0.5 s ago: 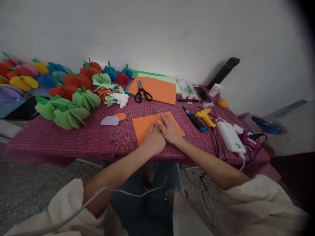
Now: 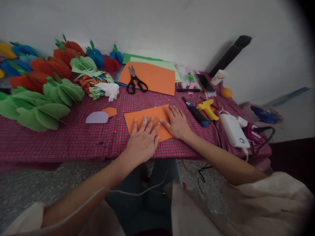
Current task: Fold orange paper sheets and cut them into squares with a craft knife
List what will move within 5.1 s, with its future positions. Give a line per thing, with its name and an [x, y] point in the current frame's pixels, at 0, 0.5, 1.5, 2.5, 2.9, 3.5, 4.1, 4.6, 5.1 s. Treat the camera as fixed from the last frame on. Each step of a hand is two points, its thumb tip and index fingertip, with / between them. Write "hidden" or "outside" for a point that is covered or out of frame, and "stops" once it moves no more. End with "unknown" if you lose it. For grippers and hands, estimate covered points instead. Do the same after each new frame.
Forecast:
folded orange paper sheet: [152, 120] [148, 129] [153, 127] [160, 114] [177, 121] [183, 117] [185, 123] [156, 129] [154, 123]
left hand: [159, 137]/[160, 124] [145, 156]/[143, 136] [132, 161]/[136, 147] [125, 131]/[118, 109] [148, 119]/[151, 115] [167, 104]/[169, 105] [154, 116]/[156, 116] [131, 128]/[142, 125] [180, 162]/[182, 135]
right hand: [161, 120]/[166, 108] [156, 121]/[162, 105] [161, 145]/[156, 140] [174, 123]/[168, 121] [192, 123]/[188, 118] [195, 122]/[191, 117] [200, 128]/[195, 123] [186, 140]/[173, 135] [165, 118]/[162, 109]

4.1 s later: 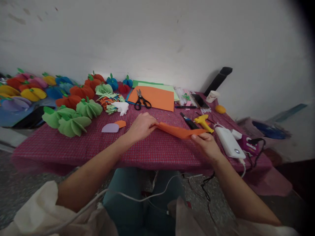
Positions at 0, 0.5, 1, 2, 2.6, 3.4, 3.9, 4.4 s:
folded orange paper sheet: [180, 132] [157, 137] [156, 133] [157, 140] [157, 141] [157, 132] stops
left hand: [156, 127]/[157, 127] [137, 135]/[145, 134] [178, 166]/[180, 144] [172, 125]/[170, 118] [177, 132]/[172, 120] [172, 151]/[169, 139] [172, 154]/[169, 140] [172, 154]/[169, 140]
right hand: [192, 136]/[188, 132] [183, 148]/[171, 142] [165, 129]/[163, 122] [173, 139]/[171, 129] [175, 165]/[172, 148] [169, 119]/[168, 119] [164, 116]/[167, 120] [158, 115]/[163, 118]

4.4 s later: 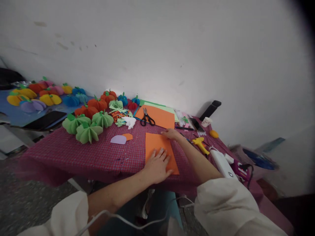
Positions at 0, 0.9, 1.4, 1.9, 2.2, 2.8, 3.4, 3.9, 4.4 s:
folded orange paper sheet: [159, 148] [159, 147] [155, 141] [153, 142] [156, 140] [157, 142] stops
black and blue craft knife: [192, 146] [192, 146] [192, 146] [192, 146] [187, 142] [193, 150] [190, 189] stops
left hand: [174, 170]/[171, 156] [174, 170]/[171, 156] [170, 157]/[169, 153] [167, 157]/[169, 150] [168, 153]/[171, 148] [166, 168]/[171, 149] [166, 157]/[169, 152] stops
right hand: [161, 132]/[165, 136] [154, 136]/[156, 135] [153, 129]/[153, 129] [162, 140]/[161, 133] [185, 144]/[185, 138] [197, 157]/[191, 147] [197, 199]/[187, 179] [195, 197]/[185, 178] [195, 196]/[186, 178]

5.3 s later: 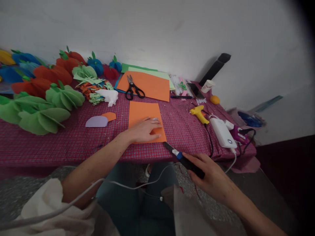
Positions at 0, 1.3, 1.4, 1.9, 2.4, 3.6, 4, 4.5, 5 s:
black and blue craft knife: [185, 161] [177, 157] [177, 156] [181, 157] [176, 151] [180, 150] [179, 149] [180, 147] [177, 143]
right hand: [191, 170]/[183, 154] [181, 163]/[174, 148] [181, 163]/[175, 148] [183, 163]/[177, 148] [180, 159]/[174, 144] [183, 157]/[177, 143] [183, 156]/[176, 143] [183, 154]/[177, 140] [180, 150]/[174, 138]

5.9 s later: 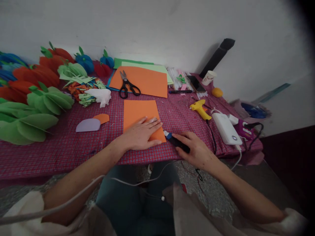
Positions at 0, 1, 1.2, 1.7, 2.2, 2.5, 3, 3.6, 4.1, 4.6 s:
black and blue craft knife: [175, 141] [173, 137] [175, 137] [173, 137] [174, 135] [175, 135] [174, 133] [172, 130] [173, 128] [173, 127]
left hand: [161, 143]/[164, 125] [161, 142]/[163, 123] [159, 127]/[160, 116] [158, 125]/[160, 115] unknown
right hand: [179, 147]/[172, 134] [178, 144]/[172, 132] [178, 144]/[172, 132] [176, 143]/[170, 132] [178, 142]/[173, 130] [178, 141]/[173, 130] [178, 139]/[171, 127] [175, 135]/[168, 125] stops

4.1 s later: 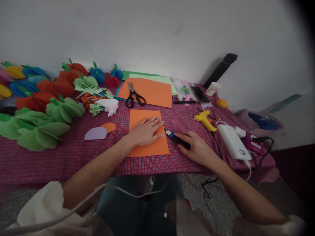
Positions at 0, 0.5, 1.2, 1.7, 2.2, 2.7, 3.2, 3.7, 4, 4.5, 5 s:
black and blue craft knife: [177, 139] [177, 138] [175, 136] [176, 135] [173, 132] [173, 130] [173, 129] [173, 129] [172, 127] [172, 127] [171, 123]
left hand: [163, 135]/[163, 122] [161, 127]/[162, 118] [161, 128]/[162, 117] unknown
right hand: [180, 145]/[174, 134] [180, 144]/[174, 134] [179, 141]/[174, 132] [179, 139]/[174, 129] [175, 137]/[171, 127] [174, 135]/[170, 125] [176, 134]/[171, 124] [176, 134]/[171, 125] [174, 132]/[170, 123] [175, 131]/[170, 123] [173, 128]/[170, 120]

